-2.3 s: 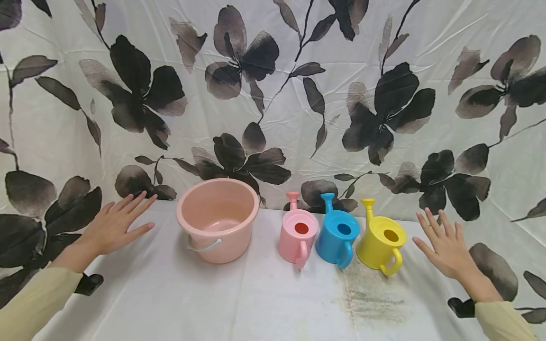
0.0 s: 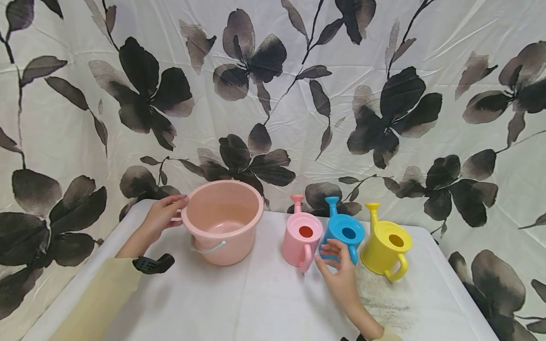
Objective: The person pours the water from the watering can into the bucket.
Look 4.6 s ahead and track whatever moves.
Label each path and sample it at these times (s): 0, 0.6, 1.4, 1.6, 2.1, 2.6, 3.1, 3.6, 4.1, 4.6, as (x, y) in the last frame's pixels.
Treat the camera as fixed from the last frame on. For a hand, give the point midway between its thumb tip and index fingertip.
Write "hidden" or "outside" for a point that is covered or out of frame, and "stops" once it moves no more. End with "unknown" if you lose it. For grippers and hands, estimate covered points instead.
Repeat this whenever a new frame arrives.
right hand: (312, 247) (299, 248) (300, 250) (303, 251) (302, 249) (302, 249) (302, 247) (304, 246) (307, 241) (313, 235)

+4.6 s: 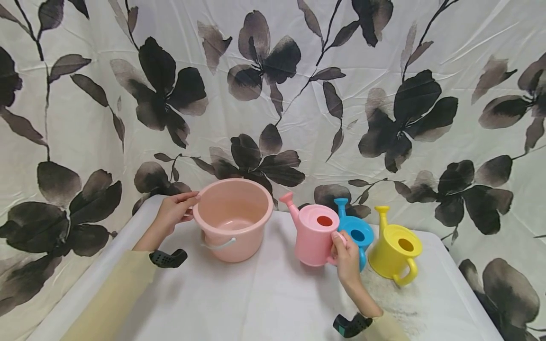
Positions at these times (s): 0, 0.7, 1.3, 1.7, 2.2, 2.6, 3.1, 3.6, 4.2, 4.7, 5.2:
pink watering can: (316, 235) (312, 226) (303, 222) (300, 220) (298, 215) (298, 211) (297, 205) (294, 203) stops
right hand: (324, 237) (325, 226) (316, 216) (313, 212) (312, 204) (311, 199) (309, 191) (304, 187) (301, 187) stops

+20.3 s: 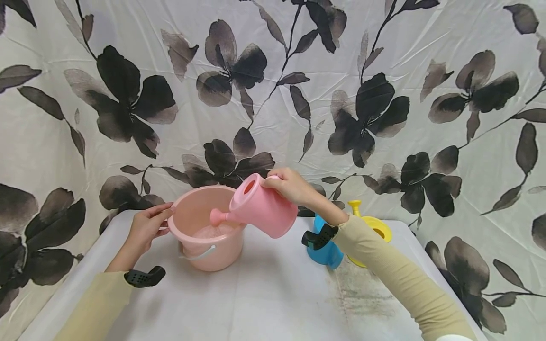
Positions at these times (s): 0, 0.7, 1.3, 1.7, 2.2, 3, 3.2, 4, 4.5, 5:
pink watering can: (264, 206) (262, 202) (262, 201) (261, 200) (262, 200) (259, 198) (258, 198) (259, 196) stops
right hand: (263, 186) (260, 182) (259, 181) (259, 181) (259, 181) (256, 179) (254, 180) (256, 178) stops

